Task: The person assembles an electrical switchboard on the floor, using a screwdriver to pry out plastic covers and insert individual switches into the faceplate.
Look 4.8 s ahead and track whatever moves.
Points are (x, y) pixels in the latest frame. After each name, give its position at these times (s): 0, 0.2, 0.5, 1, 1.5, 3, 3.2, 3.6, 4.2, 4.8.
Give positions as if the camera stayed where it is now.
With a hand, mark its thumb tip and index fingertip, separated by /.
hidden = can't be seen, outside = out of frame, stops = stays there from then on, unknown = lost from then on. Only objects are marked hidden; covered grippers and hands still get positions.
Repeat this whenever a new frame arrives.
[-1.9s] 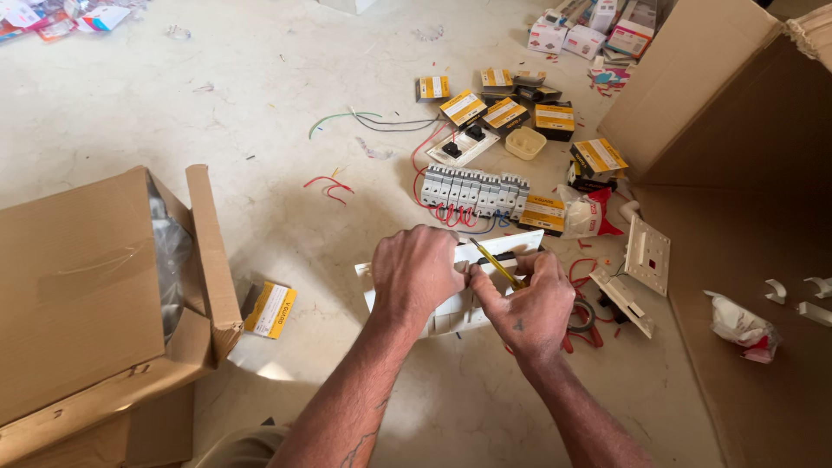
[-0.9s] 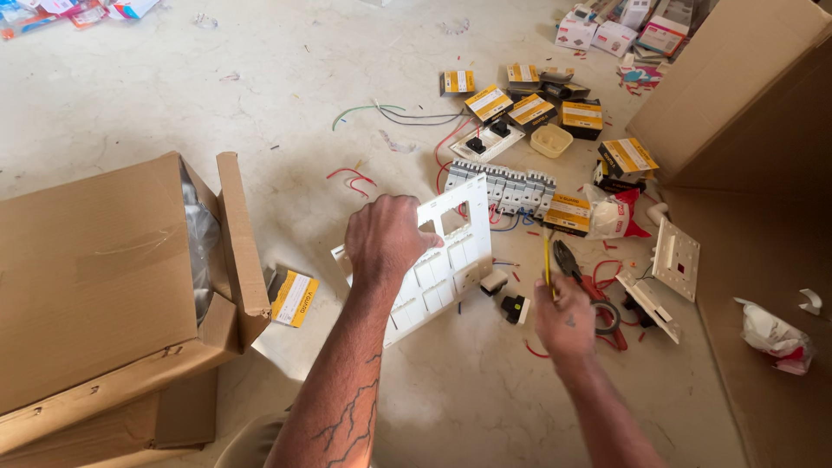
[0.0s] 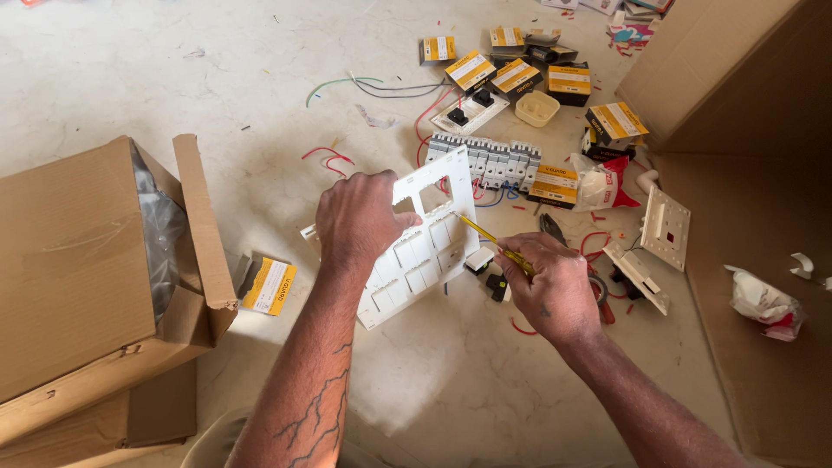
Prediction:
white switchboard faceplate: (400, 237) (403, 239) (408, 241) (417, 228) (405, 248) (424, 218) (411, 227) (418, 252) stops
yellow screwdriver: (499, 246) (492, 243) (493, 243) (540, 242) (503, 258) (542, 249) (516, 253) (491, 265) (489, 265) (482, 260)
black and white switch module: hidden hidden hidden hidden hidden (468, 218) (457, 221) (462, 244) stops
left hand: (419, 223)/(389, 203) (422, 225)/(393, 208) (427, 231)/(405, 208) (425, 222)/(394, 206) (418, 234)/(396, 212) (447, 218)/(421, 197) (428, 214)/(397, 198) (443, 235)/(406, 218) (438, 234)/(405, 218) (442, 234)/(415, 216)
right hand: (501, 261)/(504, 244) (500, 265)/(500, 249) (503, 264)/(507, 257) (533, 253)/(547, 244) (500, 267)/(510, 257) (540, 266)/(548, 250) (519, 268)/(525, 256) (496, 281)/(501, 270) (490, 278)/(494, 268) (486, 272)/(491, 268)

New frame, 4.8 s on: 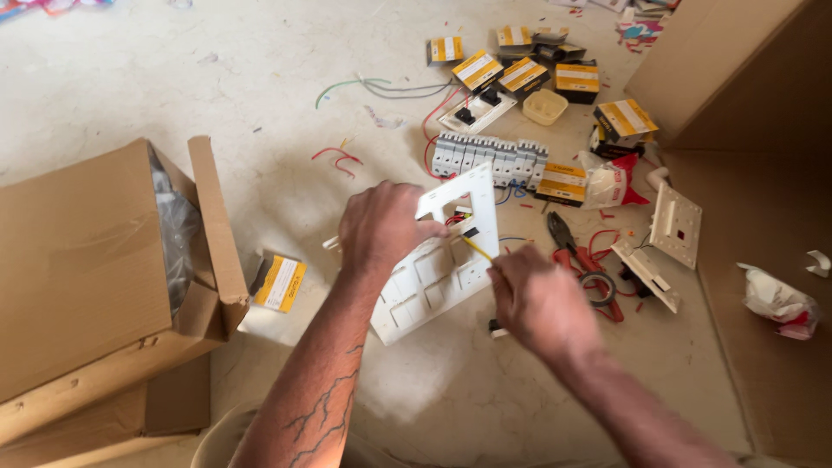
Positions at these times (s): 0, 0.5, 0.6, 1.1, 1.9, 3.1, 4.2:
white switchboard faceplate: (421, 252) (423, 241) (418, 236) (463, 243) (438, 242) (437, 244) (437, 221)
yellow screwdriver: (489, 257) (519, 254) (538, 241) (528, 210) (539, 244) (520, 237) (550, 219)
black and white switch module: (464, 243) (467, 235) (460, 225) (509, 227) (519, 276) (495, 290) (495, 290)
left hand: (449, 232)/(423, 214) (448, 225)/(419, 208) (439, 219)/(409, 203) (480, 223)/(441, 222) (451, 219)/(426, 219) (450, 219)/(422, 215) (435, 201)/(415, 194)
right hand: (492, 269)/(498, 265) (521, 259)/(529, 250) (528, 251)/(537, 234) (485, 246)/(535, 212) (520, 262)/(539, 271) (521, 250)/(529, 233) (537, 246)/(555, 229)

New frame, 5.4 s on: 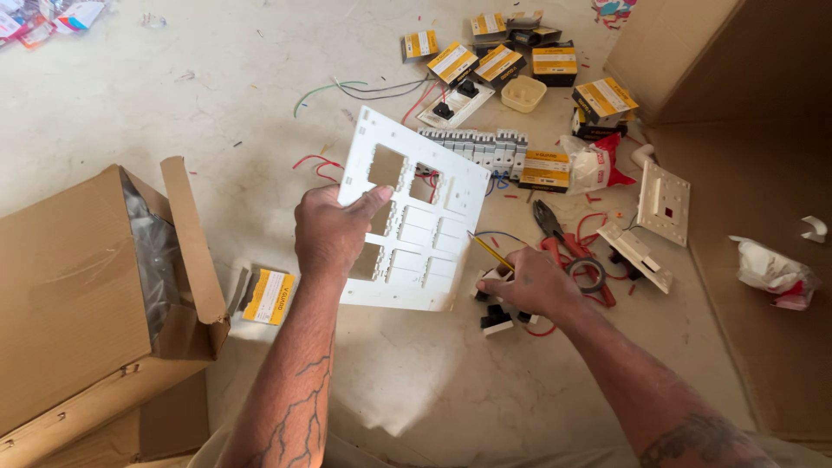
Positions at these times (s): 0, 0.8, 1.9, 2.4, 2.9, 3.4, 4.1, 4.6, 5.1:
white switchboard faceplate: (408, 214) (404, 235) (416, 235) (413, 237) (435, 238) (432, 241) (427, 237) (430, 237) (451, 238)
yellow screwdriver: (494, 255) (462, 247) (479, 242) (470, 248) (488, 247) (502, 242) (477, 250) (479, 254) (495, 245)
black and white switch module: (493, 285) hidden (509, 303) stops
black and white switch module: hidden hidden hidden hidden hidden hidden (437, 250) (439, 250) (447, 222)
left hand: (388, 192)/(376, 203) (401, 210)/(379, 217) (411, 204)/(399, 206) (409, 205)/(401, 199) (436, 220)/(434, 200) (409, 242)/(402, 220) (402, 234)/(387, 221) (406, 237)/(386, 222) (431, 241)/(420, 218)
right hand: (475, 281)/(504, 279) (459, 261)/(469, 240) (475, 248)/(487, 240) (471, 253)/(482, 248) (493, 252)/(514, 258) (499, 254)/(520, 249) (476, 260)/(490, 256) (478, 264)/(490, 255) (498, 254)/(522, 260)

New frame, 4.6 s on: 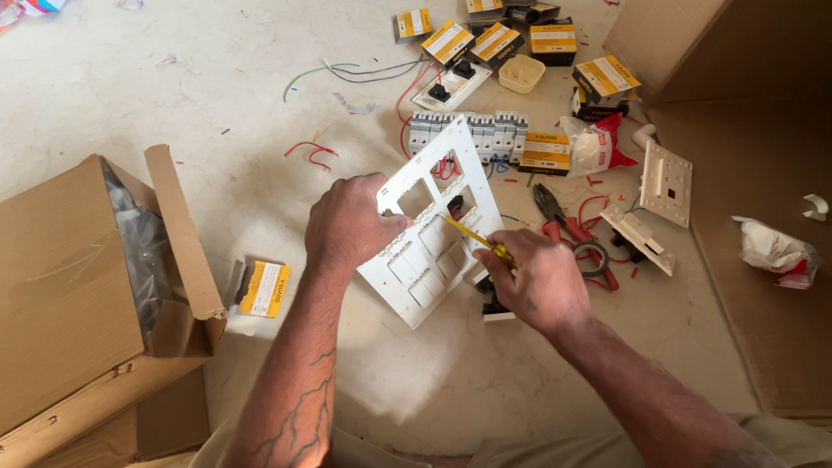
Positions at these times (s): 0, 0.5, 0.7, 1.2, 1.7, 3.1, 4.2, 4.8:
white switchboard faceplate: (429, 224) (451, 224) (487, 218) (427, 231) (428, 226) (438, 204) (446, 219) (416, 198)
yellow screwdriver: (481, 241) (497, 231) (501, 236) (479, 253) (454, 254) (499, 242) (491, 254) (490, 231)
black and white switch module: (439, 237) (447, 208) (451, 199) stops
left hand: (404, 224)/(384, 209) (431, 228)/(420, 205) (448, 227)/(457, 215) (410, 227)/(382, 209) (406, 211)/(391, 197) (398, 168)/(412, 173) (401, 155)/(420, 185) (341, 138)/(375, 176)
right hand: (480, 250)/(492, 241) (501, 240)/(525, 246) (504, 249)/(536, 251) (481, 263)/(490, 250) (464, 276)/(469, 257) (498, 255)/(509, 240) (496, 260)/(509, 261) (489, 240)/(493, 231)

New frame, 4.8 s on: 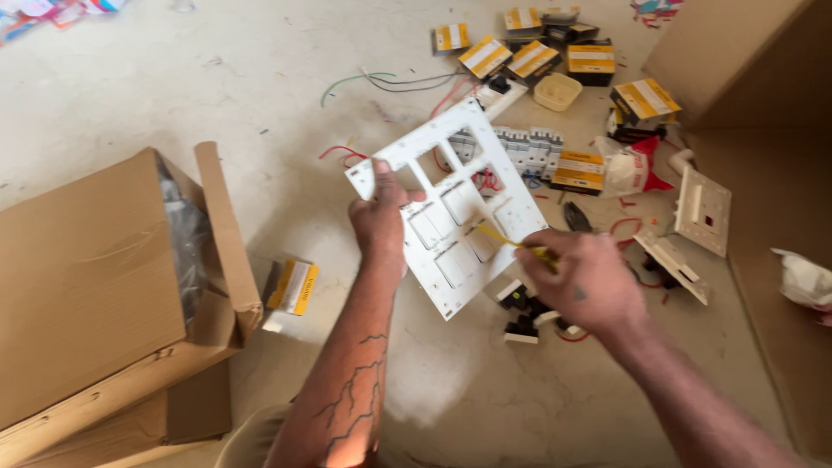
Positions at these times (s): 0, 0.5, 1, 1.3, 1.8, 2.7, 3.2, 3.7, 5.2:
white switchboard faceplate: (449, 208) (458, 211) (469, 228) (463, 230) (477, 233) (481, 235) (477, 249) (469, 234) (480, 239)
yellow screwdriver: (520, 246) (531, 241) (538, 247) (533, 254) (544, 260) (533, 260) (534, 272) (526, 257) (530, 270)
left hand: (381, 145)/(410, 184) (398, 153)/(412, 194) (423, 161)/(430, 200) (421, 159)/(428, 197) (449, 155)/(451, 183) (450, 173)/(455, 191) (444, 180)/(456, 196) (429, 170)/(442, 186) (443, 176)/(451, 196)
right hand: (519, 255)/(523, 246) (535, 250)/(540, 241) (534, 253)/(543, 241) (532, 259)/(541, 253) (543, 269)/(547, 254) (537, 270)/(556, 269) (536, 281)/(545, 274) (532, 271)/(533, 264) (534, 280)/(539, 275)

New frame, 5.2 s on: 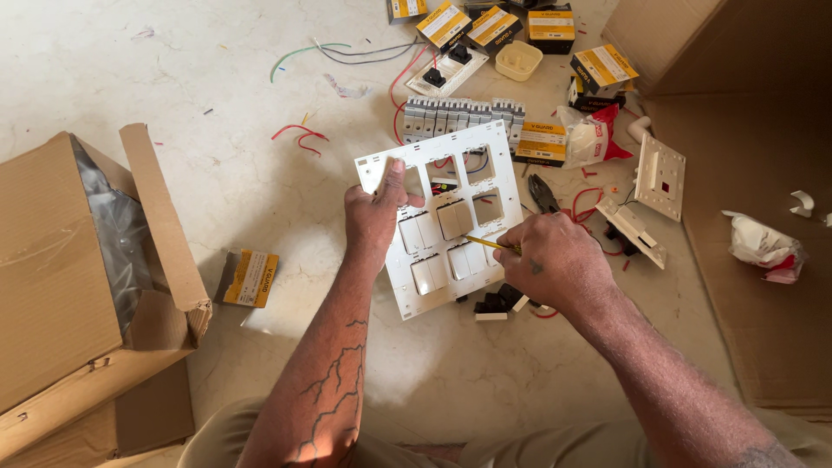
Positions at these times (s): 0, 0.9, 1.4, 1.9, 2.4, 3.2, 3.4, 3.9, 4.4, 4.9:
white switchboard faceplate: (445, 217) (458, 215) (458, 215) (458, 217) (443, 222) (439, 210) (441, 209) (447, 208) (440, 207) (454, 201)
yellow screwdriver: (497, 246) (499, 255) (503, 247) (501, 245) (491, 252) (482, 250) (482, 249) (485, 248) (474, 259) (514, 200)
left hand: (402, 153)/(413, 173) (425, 155)/(429, 177) (424, 155)/(428, 170) (424, 156)/(430, 171) (401, 157)/(410, 167) (399, 150)/(409, 161) (402, 151)/(413, 159) (410, 150)/(418, 162) (404, 150)/(414, 164) (421, 146)/(430, 156)
right hand: (501, 256)/(505, 251) (517, 257)/(510, 259) (517, 254)/(516, 254) (519, 251)/(514, 253) (497, 263)/(499, 263) (483, 262)/(502, 257) (485, 261)/(504, 254) (486, 258)/(504, 250) (474, 275)/(494, 271) (485, 238)/(508, 227)

